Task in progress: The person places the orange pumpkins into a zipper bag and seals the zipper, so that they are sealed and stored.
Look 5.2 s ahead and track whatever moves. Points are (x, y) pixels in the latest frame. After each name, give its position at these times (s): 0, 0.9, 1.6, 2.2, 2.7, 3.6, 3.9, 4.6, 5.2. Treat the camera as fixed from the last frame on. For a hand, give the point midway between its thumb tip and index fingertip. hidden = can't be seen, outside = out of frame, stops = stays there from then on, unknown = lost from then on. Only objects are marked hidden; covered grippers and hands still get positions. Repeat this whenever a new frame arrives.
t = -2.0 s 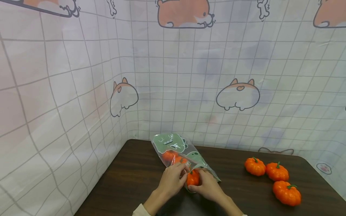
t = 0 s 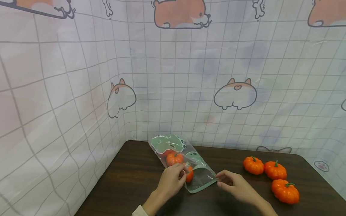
small orange pumpkin: (285, 192) (285, 192) (285, 192) (284, 192) (284, 192) (283, 189) (279, 181) (264, 167) (251, 165)
right hand: (215, 177) (273, 172) (288, 179) (285, 184) (282, 185) (279, 183) (276, 174) (261, 161) (249, 159)

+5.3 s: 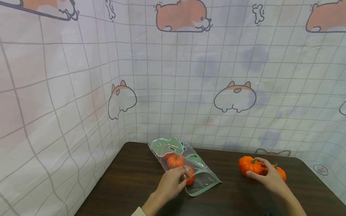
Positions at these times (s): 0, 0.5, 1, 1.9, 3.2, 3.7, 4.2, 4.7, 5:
small orange pumpkin: (250, 167) (241, 169) (233, 173) (217, 185) (206, 183) (205, 180) (205, 179) (204, 177) (203, 174)
right hand: (248, 162) (239, 164) (231, 168) (216, 178) (204, 179) stops

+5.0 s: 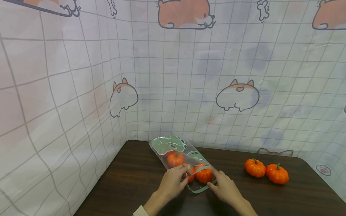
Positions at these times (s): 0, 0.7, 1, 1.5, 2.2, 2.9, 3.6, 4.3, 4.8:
right hand: (206, 176) (203, 176) (204, 176) (210, 173) (237, 161) (252, 159) (251, 161) (248, 163) (248, 162)

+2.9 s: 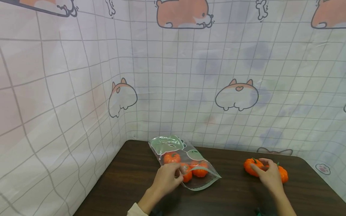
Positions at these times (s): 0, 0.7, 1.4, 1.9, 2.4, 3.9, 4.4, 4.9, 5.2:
small orange pumpkin: (254, 167) (254, 167) (251, 168) (250, 167) (249, 168) (239, 167) (236, 167) (232, 166) (229, 167)
right hand: (251, 159) (251, 161) (248, 163) (248, 162) (246, 163) (238, 164) (235, 163) (231, 163) (228, 163)

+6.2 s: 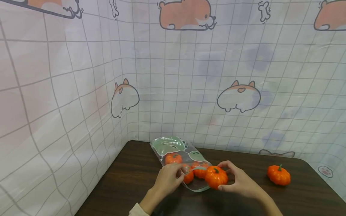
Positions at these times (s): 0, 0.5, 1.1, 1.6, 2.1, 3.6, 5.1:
small orange pumpkin: (216, 178) (209, 186) (204, 190) (204, 188) (205, 185) (204, 177) (201, 168)
right hand: (216, 173) (209, 181) (205, 183) (204, 184) (206, 183) (206, 179) (202, 178)

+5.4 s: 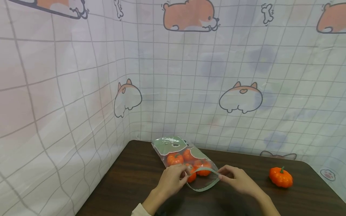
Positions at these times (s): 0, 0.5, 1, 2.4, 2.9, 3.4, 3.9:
right hand: (216, 172) (242, 159) (261, 157) (279, 170) (275, 171) (274, 171) (272, 170)

